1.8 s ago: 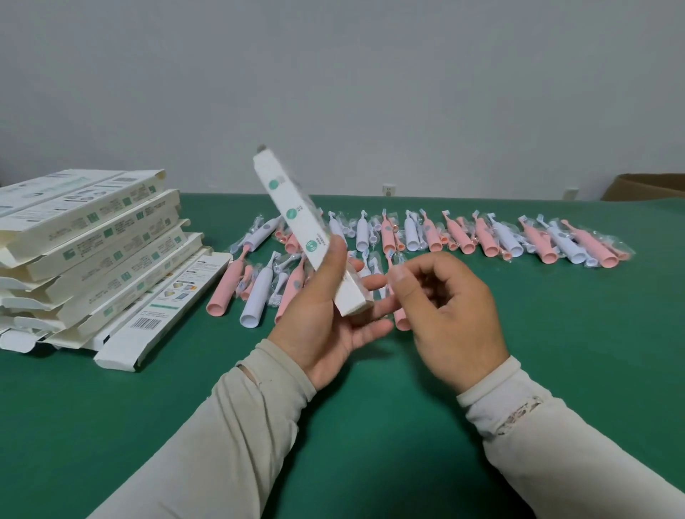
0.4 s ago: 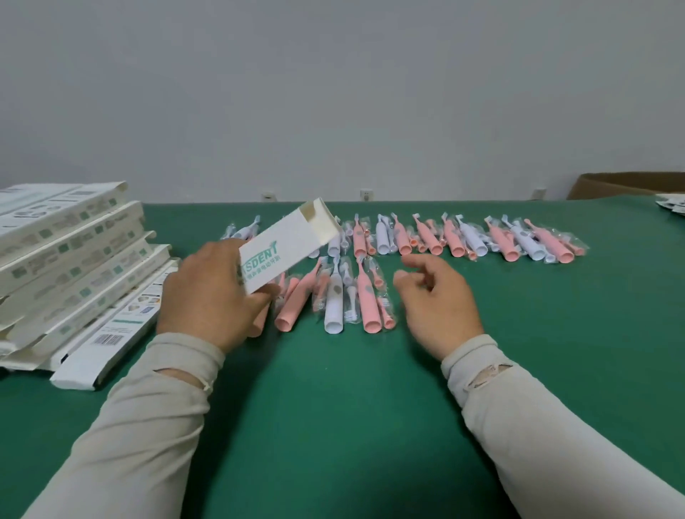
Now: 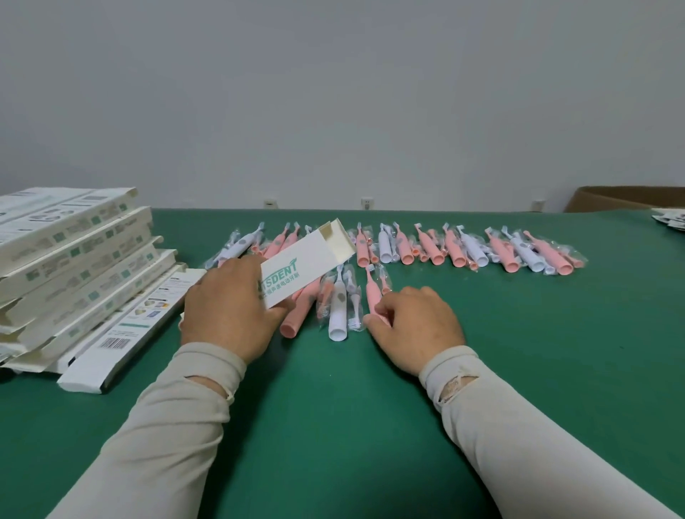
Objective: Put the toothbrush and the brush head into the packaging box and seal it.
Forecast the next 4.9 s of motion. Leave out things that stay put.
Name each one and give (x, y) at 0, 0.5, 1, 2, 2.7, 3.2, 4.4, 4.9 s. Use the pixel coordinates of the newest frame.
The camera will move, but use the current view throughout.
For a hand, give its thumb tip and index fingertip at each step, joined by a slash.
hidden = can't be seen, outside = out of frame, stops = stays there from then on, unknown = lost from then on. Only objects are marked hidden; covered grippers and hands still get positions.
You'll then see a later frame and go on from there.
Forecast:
white Wisdent packaging box: (276, 278) (286, 285) (291, 293) (293, 297) (298, 295) (297, 296) (298, 285) (307, 292)
pink electric toothbrush: (375, 300) (417, 301) (424, 268) (428, 277) (376, 286) (371, 292) hidden hidden
wrapped pink brush head: (384, 279) (444, 282) hidden hidden (467, 280) stops
left hand: (288, 296)/(265, 281) (298, 304)/(278, 275) (304, 312)/(283, 274) (306, 310)/(293, 265) (309, 310)/(296, 266) (308, 311)/(295, 268) (301, 306)/(280, 278) (308, 313)/(289, 274)
right hand: (366, 309)/(377, 314) (403, 309)/(422, 292) (412, 284)/(426, 273) (404, 292)/(399, 272) (380, 274)/(377, 279) (390, 282)/(391, 274) (389, 281)/(385, 271) (391, 283)/(387, 280)

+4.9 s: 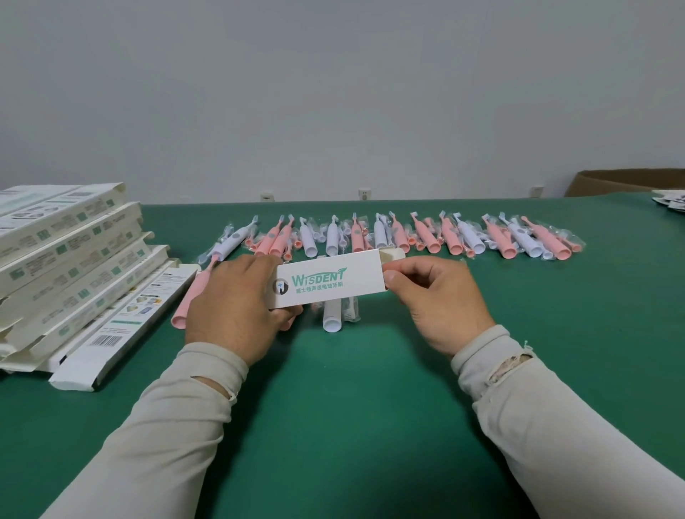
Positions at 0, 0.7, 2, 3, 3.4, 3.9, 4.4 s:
white Wisdent packaging box: (298, 284) (303, 293) (297, 282) (302, 286) (303, 286) (311, 289) (301, 283)
wrapped pink brush head: hidden hidden (411, 260) (401, 264) (395, 264) hidden hidden
wrapped pink brush head: (460, 267) (460, 267) hidden hidden hidden hidden (452, 279)
right hand: (383, 272)/(378, 269) (380, 294)/(367, 297) (408, 265)/(403, 220) (388, 268)/(389, 267) (411, 271)/(405, 250) (395, 274)/(392, 265) (465, 289)/(450, 258)

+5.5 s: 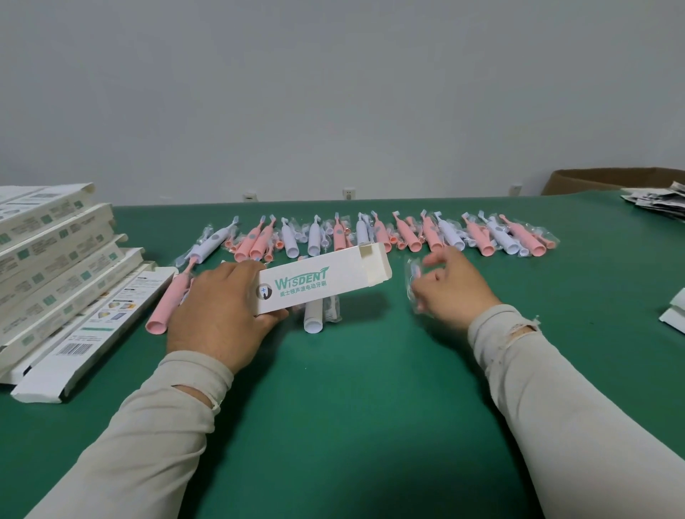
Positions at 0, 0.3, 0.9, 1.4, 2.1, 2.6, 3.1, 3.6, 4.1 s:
wrapped pink brush head: (414, 285) (405, 236) (385, 256) (376, 258) hidden hidden hidden hidden hidden
left hand: (290, 306)/(263, 278) (290, 305)/(263, 279) (291, 306)/(264, 270) (293, 307)/(268, 269) (290, 308)/(267, 273) (291, 307)/(266, 270) stops
right hand: (415, 284)/(417, 270) (409, 229)/(427, 204) (399, 246)/(392, 227) (385, 262)/(391, 263) (397, 275)/(393, 231) (375, 276)/(364, 252) (374, 265)/(360, 248) (374, 258)/(376, 235) (375, 261)/(379, 260)

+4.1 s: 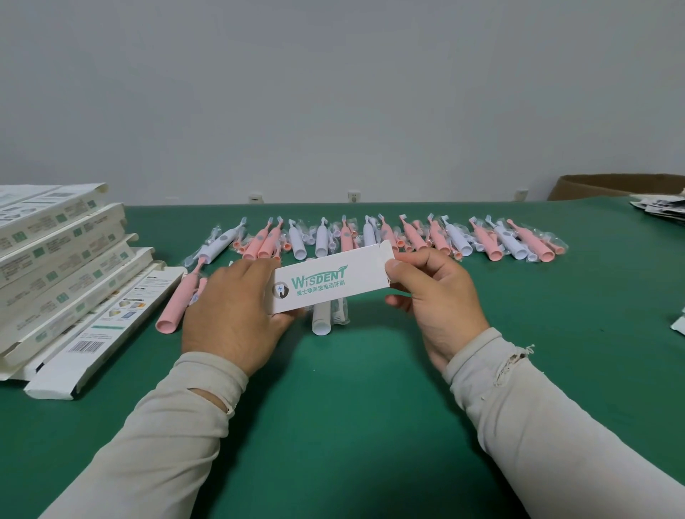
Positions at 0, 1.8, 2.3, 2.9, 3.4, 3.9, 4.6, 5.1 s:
white Wisdent packaging box: (300, 286) outside outside outside hidden hidden hidden hidden
white Wisdent packaging box: (106, 331) (106, 331) (106, 331) (106, 331) (106, 331) (107, 329) (292, 213) (281, 275)
left hand: (301, 304)/(278, 267) outside/(665, 243) outside (483, 292)/(495, 276) (144, 329)/(133, 293) (122, 366)/(73, 362) (277, 299)/(291, 293) (283, 239)/(321, 258)
right hand: (385, 265)/(390, 264) (527, 295)/(524, 291) unknown

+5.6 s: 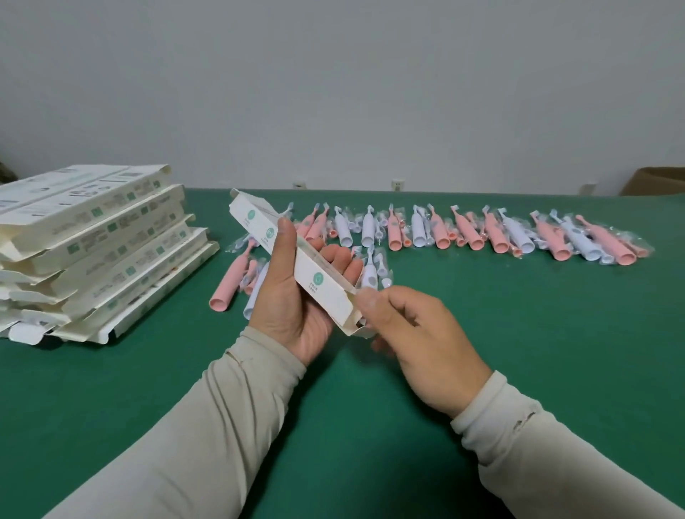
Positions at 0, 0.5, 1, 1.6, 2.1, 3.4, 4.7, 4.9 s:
white Wisdent packaging box: (302, 263) (312, 258) (303, 259) (303, 259) (301, 260) (303, 256) (352, 272) (284, 238)
left hand: (285, 217)/(332, 227) (318, 231)/(364, 252) (287, 222)/(342, 242) (289, 221)/(342, 243) (293, 223)/(345, 247) (300, 224)/(341, 236) (382, 294)/(369, 238) (314, 253)/(298, 214)
right hand: (358, 301)/(362, 328) (359, 309)/(370, 324) (361, 304)/(363, 289) (356, 311)/(364, 299) (358, 313)/(355, 294) (366, 298)/(358, 280) (412, 250)/(405, 256) (428, 263)/(424, 264)

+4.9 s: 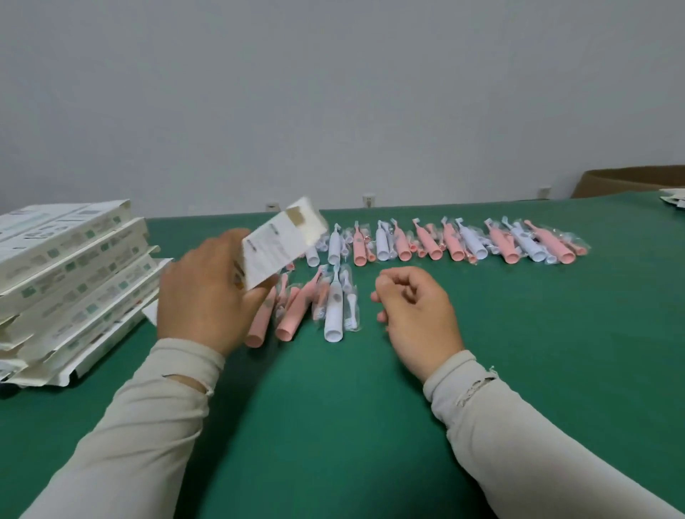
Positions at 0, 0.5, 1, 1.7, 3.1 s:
white Wisdent packaging box: (246, 264) (244, 279) (248, 282) (271, 300) (282, 312)
white electric toothbrush: (334, 307) (335, 308) (371, 299) (381, 230) (407, 267)
wrapped white brush head: (351, 310) (365, 295) (378, 282) (410, 322) hidden
left hand: (274, 278)/(256, 242) (271, 287)/(249, 257) (278, 292)/(254, 256) (295, 315)/(288, 270) (311, 325)/(313, 270)
right hand: (381, 279)/(378, 279) (325, 337)/(325, 315) (368, 314)/(385, 305) (379, 256)/(376, 247) (371, 287)/(372, 274)

